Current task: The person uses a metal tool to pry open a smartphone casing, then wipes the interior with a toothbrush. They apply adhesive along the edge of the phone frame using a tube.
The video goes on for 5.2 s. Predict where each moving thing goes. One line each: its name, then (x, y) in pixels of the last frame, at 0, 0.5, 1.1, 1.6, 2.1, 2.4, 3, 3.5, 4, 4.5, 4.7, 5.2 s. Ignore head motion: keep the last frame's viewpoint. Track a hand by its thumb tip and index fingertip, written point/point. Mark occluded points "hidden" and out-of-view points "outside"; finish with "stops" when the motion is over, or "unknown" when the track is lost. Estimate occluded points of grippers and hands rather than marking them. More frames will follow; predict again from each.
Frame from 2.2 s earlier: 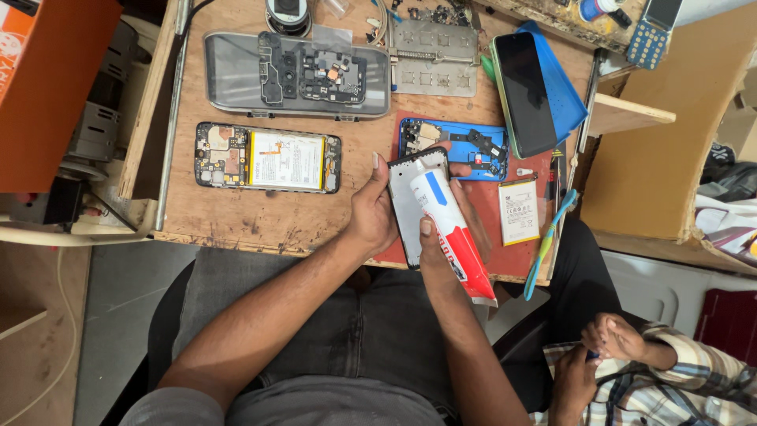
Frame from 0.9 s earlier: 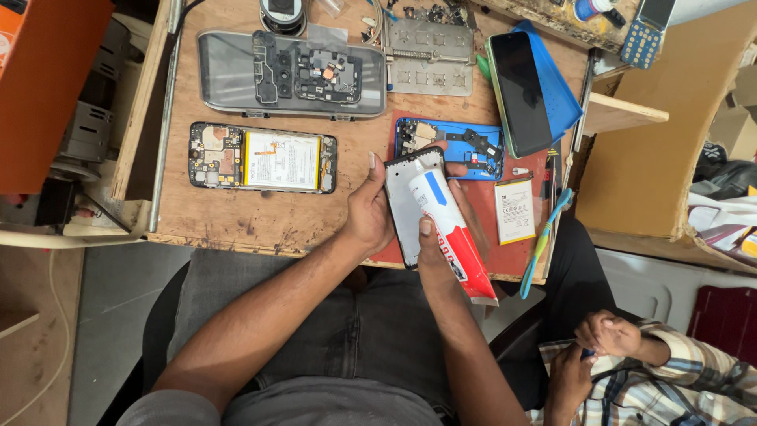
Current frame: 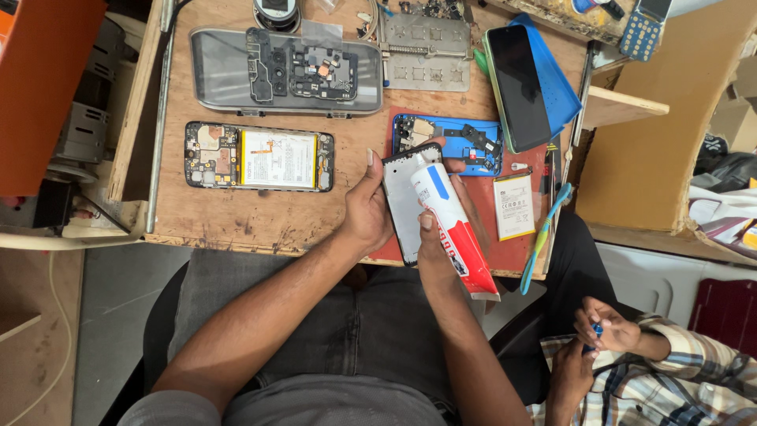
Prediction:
red and white adhesive tube: (455, 230) (457, 229) (446, 240) (447, 236) (441, 239) (439, 241) (433, 243) (428, 246) (433, 250) stops
left hand: (362, 147)/(442, 140) (364, 147)/(442, 140) (357, 146)/(443, 141) (352, 146)/(442, 144) (354, 147)/(444, 149) (357, 148)/(443, 152) (358, 148)/(445, 152) (364, 148)/(445, 152) (371, 152)/(451, 158) stops
right hand: (425, 211)/(451, 182) (426, 210)/(456, 178) (412, 226)/(432, 197) (416, 220)/(440, 188) (411, 217)/(441, 186) (409, 216)/(440, 185) (407, 218)/(440, 187) (396, 226)/(433, 191) (399, 233)/(437, 197) stops

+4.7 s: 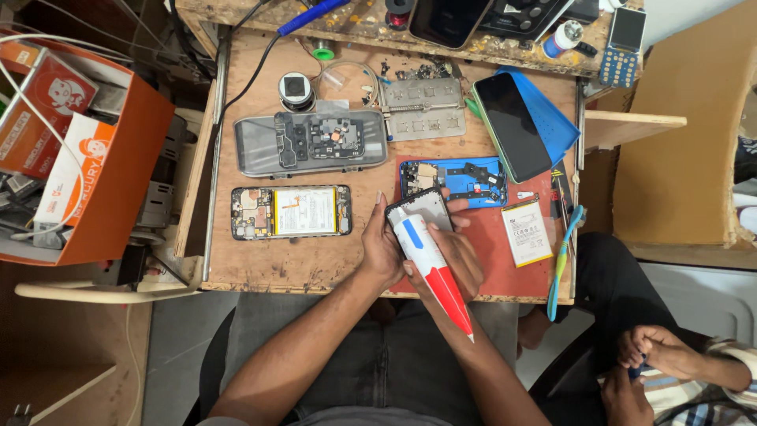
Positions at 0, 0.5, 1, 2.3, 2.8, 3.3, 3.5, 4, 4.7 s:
red and white adhesive tube: (434, 272) (434, 273) (436, 272) (429, 276) (427, 278) (429, 276) (430, 274) (437, 270) (447, 263)

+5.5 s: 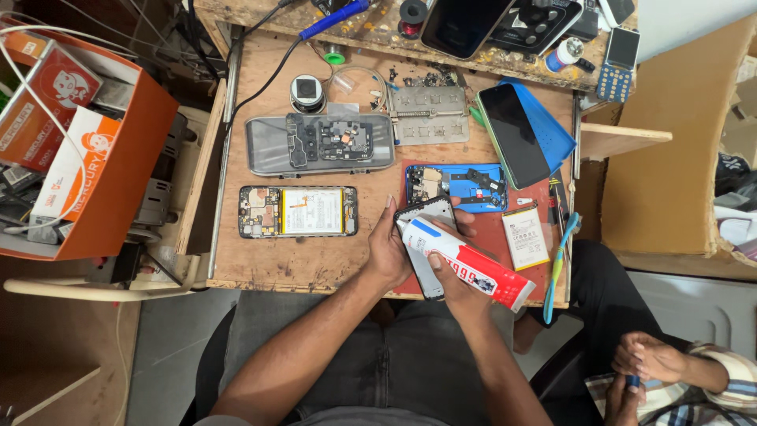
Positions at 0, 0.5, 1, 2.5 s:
red and white adhesive tube: (462, 262) (465, 265) (467, 268) (471, 279)
right hand: (430, 253)/(436, 225) (433, 257)/(438, 228) (436, 259)/(441, 233) (440, 271)/(444, 246)

